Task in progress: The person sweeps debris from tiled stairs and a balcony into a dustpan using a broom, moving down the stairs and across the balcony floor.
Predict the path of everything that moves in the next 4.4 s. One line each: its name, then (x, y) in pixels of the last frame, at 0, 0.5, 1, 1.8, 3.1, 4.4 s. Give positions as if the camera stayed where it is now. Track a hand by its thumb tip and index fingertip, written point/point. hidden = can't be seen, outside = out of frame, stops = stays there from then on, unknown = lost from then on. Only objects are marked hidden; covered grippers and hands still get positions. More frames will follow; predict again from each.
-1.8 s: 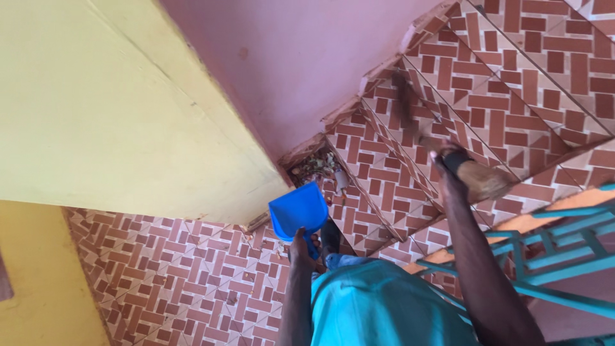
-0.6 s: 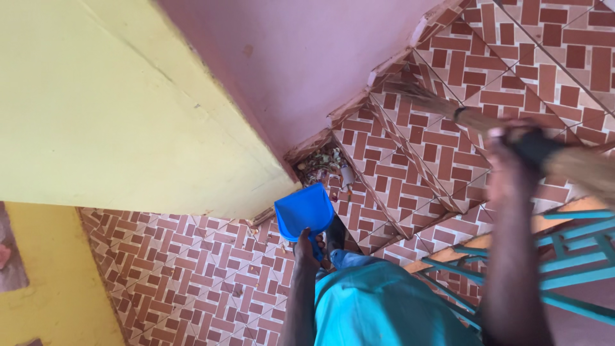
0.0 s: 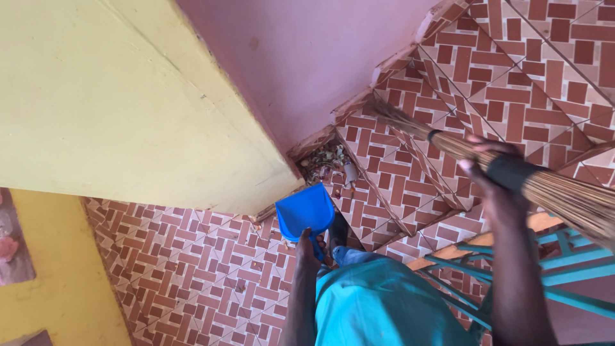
blue plastic dustpan: (306, 212) (297, 218) (300, 216) (309, 207) (300, 191) (303, 200)
straw hand broom with black band: (485, 161) (450, 179) (423, 180) (468, 198) (440, 155) (416, 269)
left hand: (308, 228)/(317, 231) (302, 232)/(309, 237) (303, 231)/(311, 236) (312, 223)/(319, 227) (301, 206)/(307, 211) (298, 211)/(299, 219)
right hand: (461, 169)/(478, 153) (449, 177)/(455, 176) (420, 175)/(430, 172) (463, 195)/(469, 191) (439, 151)/(448, 148) (400, 268)/(412, 262)

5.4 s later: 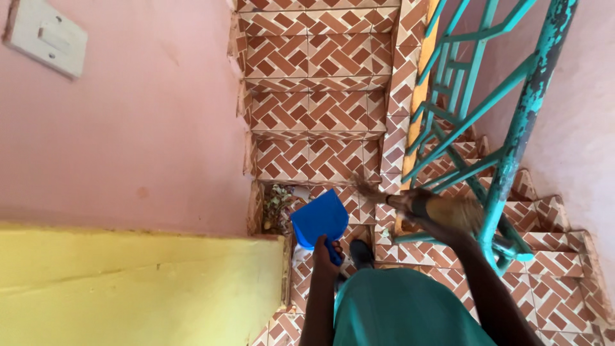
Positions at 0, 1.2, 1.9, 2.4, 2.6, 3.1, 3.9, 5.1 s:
blue plastic dustpan: (320, 220) (325, 228) (318, 243) (314, 252) (313, 250) (334, 271) (338, 312) (313, 321)
straw hand broom with black band: (418, 204) (419, 198) (415, 218) (410, 227) (412, 229) (433, 260) (437, 272) (423, 263)
left hand: (327, 233)/(332, 238) (328, 242)/(334, 249) (322, 256)/(328, 265) (317, 266)/(324, 273) (319, 264)/(325, 272) (341, 282)/(348, 289) (347, 324)/(356, 330) (322, 333)/(332, 337)
right hand: (403, 216)/(404, 201) (407, 209)/(413, 192) (407, 226)/(422, 212) (405, 234)/(412, 221) (404, 244)/(416, 229) (436, 284)/(441, 268) (436, 284)/(441, 267) (433, 270)/(436, 260)

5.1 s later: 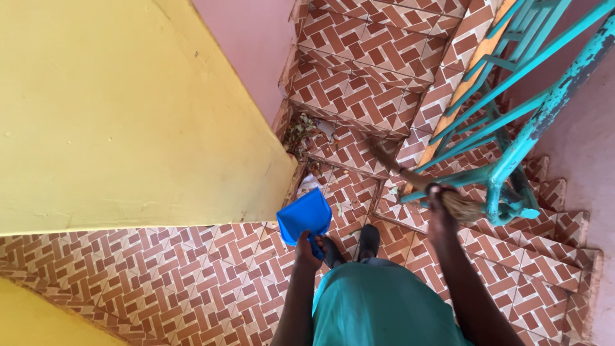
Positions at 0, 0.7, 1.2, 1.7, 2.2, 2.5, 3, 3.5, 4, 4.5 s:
blue plastic dustpan: (305, 217) (308, 220) (314, 220) (313, 223) (311, 222) (308, 221) (302, 218) (289, 228) (289, 225) (304, 201)
straw hand broom with black band: (425, 185) (413, 196) (433, 193) (433, 203) (419, 202) (410, 198) (411, 177) (396, 185) (387, 177) (377, 124)
left hand: (309, 229)/(317, 235) (312, 231)/(319, 238) (318, 231)/(325, 238) (318, 235)/(324, 241) (315, 234)/(322, 240) (313, 231)/(320, 238) (306, 230)/(314, 236) (294, 239)/(300, 244) (296, 235)/(304, 238) (313, 211)/(320, 214)
right hand: (432, 191)/(439, 187) (425, 196)/(434, 190) (434, 207)/(444, 197) (446, 216)/(455, 206) (447, 210)/(451, 203) (428, 203)/(435, 198) (431, 185)/(437, 182) (425, 187)/(433, 179) (405, 174)/(412, 167) (390, 131)/(393, 119)

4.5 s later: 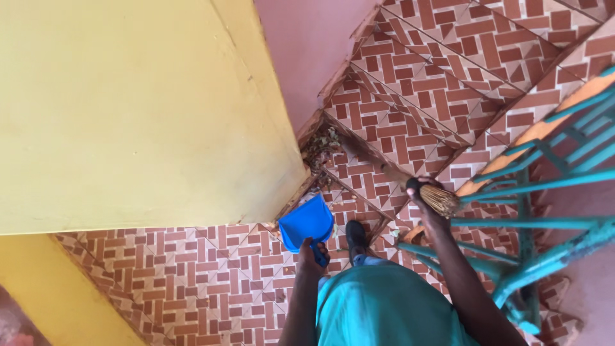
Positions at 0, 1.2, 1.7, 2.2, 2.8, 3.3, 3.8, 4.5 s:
blue plastic dustpan: (307, 224) (298, 251) (301, 255) (292, 277) (296, 273) (298, 276) (299, 267) (305, 262)
straw hand broom with black band: (406, 181) (420, 178) (416, 199) (377, 187) (386, 162) (401, 161) (384, 198) (401, 206)
left hand: (311, 236)/(318, 242) (306, 261)/(313, 263) (308, 266)/(315, 269) (301, 287)/(309, 290) (305, 285)/(312, 288) (306, 286)/(313, 289) (308, 279)/(316, 281) (313, 274)/(320, 278)
right hand: (416, 193)/(423, 181) (430, 191)/(439, 175) (432, 210)/(441, 195) (392, 183)/(401, 175) (402, 169)/(412, 158) (419, 164)/(423, 147) (404, 196)/(409, 185) (424, 202)/(427, 192)

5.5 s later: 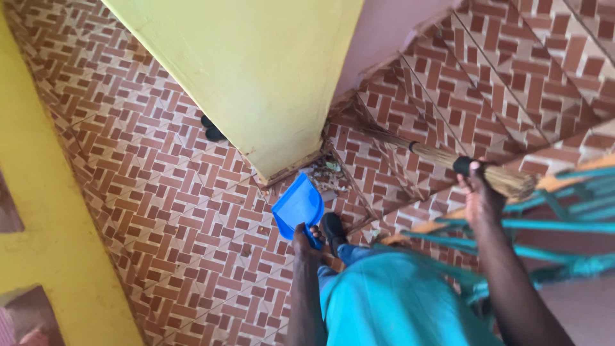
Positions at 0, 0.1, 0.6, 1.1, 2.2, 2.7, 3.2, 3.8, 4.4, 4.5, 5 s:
blue plastic dustpan: (298, 208) (303, 206) (304, 213) (312, 213) (313, 210) (310, 214) (309, 214) (313, 211) (316, 207) (319, 205) (321, 203)
straw hand broom with black band: (444, 159) (434, 151) (448, 154) (425, 145) (439, 123) (462, 127) (448, 137) (443, 163) (439, 183) (451, 179) (451, 187)
left hand: (305, 224)/(311, 228) (307, 221)/(314, 224) (311, 227)/(319, 230) (317, 227)/(325, 230) (319, 225)/(326, 229) (316, 228)/(324, 232) (315, 229)/(323, 233) (319, 225)/(326, 228) (323, 220)/(331, 224) stops
right hand: (476, 171)/(484, 166) (457, 158)/(459, 160) (473, 160)/(478, 150) (451, 133)/(454, 132) (461, 117)/(467, 117) (486, 121)/(487, 122) (472, 125)/(477, 123) (472, 152)/(472, 150) (472, 178)/(472, 178) (487, 182)/(486, 176) (479, 186)/(479, 181)

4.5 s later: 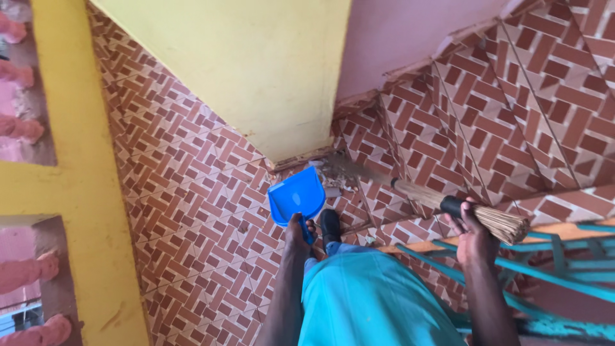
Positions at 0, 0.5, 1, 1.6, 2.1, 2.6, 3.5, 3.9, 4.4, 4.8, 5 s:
blue plastic dustpan: (297, 197) (299, 196) (301, 195) (302, 198) (286, 215) (283, 217) (279, 220) (280, 223) (281, 220) stops
straw hand broom with black band: (430, 198) (429, 205) (425, 230) (417, 219) (412, 170) (442, 161) (398, 164) (460, 149) (426, 171) (407, 161) (416, 156)
left hand: (299, 213)/(306, 219) (302, 211)/(307, 216) (304, 211)/(310, 216) (303, 215)/(308, 220) (290, 230)/(296, 235) (288, 232)/(295, 237) (284, 236)/(291, 240) (285, 238)/(291, 242) (286, 236)/(293, 240) stops
right hand: (464, 208)/(469, 202) (456, 210)/(461, 206) (450, 229)/(454, 232) (448, 220)/(451, 220) (426, 176)/(427, 178) (457, 169)/(469, 169) (420, 160)/(420, 164) (483, 150)/(491, 152) (459, 163)/(465, 164) (429, 153)/(430, 156) (440, 148)/(445, 151)

